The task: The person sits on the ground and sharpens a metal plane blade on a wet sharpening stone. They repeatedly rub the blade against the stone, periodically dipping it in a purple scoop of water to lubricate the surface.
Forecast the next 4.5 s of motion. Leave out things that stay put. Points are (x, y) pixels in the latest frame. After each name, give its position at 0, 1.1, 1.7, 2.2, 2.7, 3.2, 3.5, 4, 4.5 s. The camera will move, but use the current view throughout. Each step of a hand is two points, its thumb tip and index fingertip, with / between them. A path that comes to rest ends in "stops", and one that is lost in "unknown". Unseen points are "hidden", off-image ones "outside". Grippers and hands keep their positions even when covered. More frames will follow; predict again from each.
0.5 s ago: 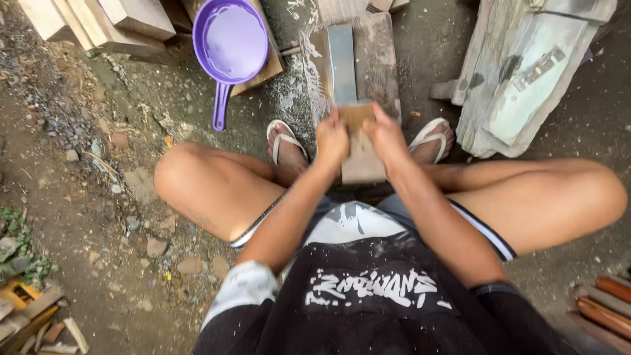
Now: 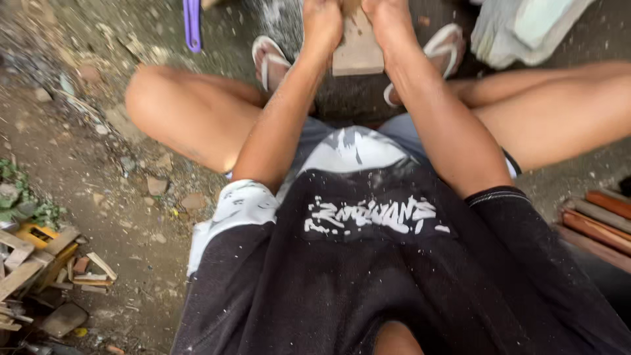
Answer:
wooden block holding a plane blade: (356, 35) (355, 50) (356, 81) (341, 29) (346, 99) (338, 56) (344, 86) (338, 46) (350, 75)
left hand: (331, 14)/(337, 33) (329, 42)/(333, 42) (332, 42)/(336, 36) (313, 13)/(310, 17) (320, 58)/(320, 44) (309, 25)/(312, 26) (323, 54)/(326, 45) (310, 33)/(317, 38) (326, 46)/(323, 30)
right hand: (381, 48)/(380, 41) (362, 26)/(357, 23) (369, 29)/(369, 16) (356, 9)/(346, 14) (350, 57)/(355, 34) (346, 28)/(347, 7) (345, 54)/(352, 28) (343, 35)/(341, 12) (353, 41)/(354, 17)

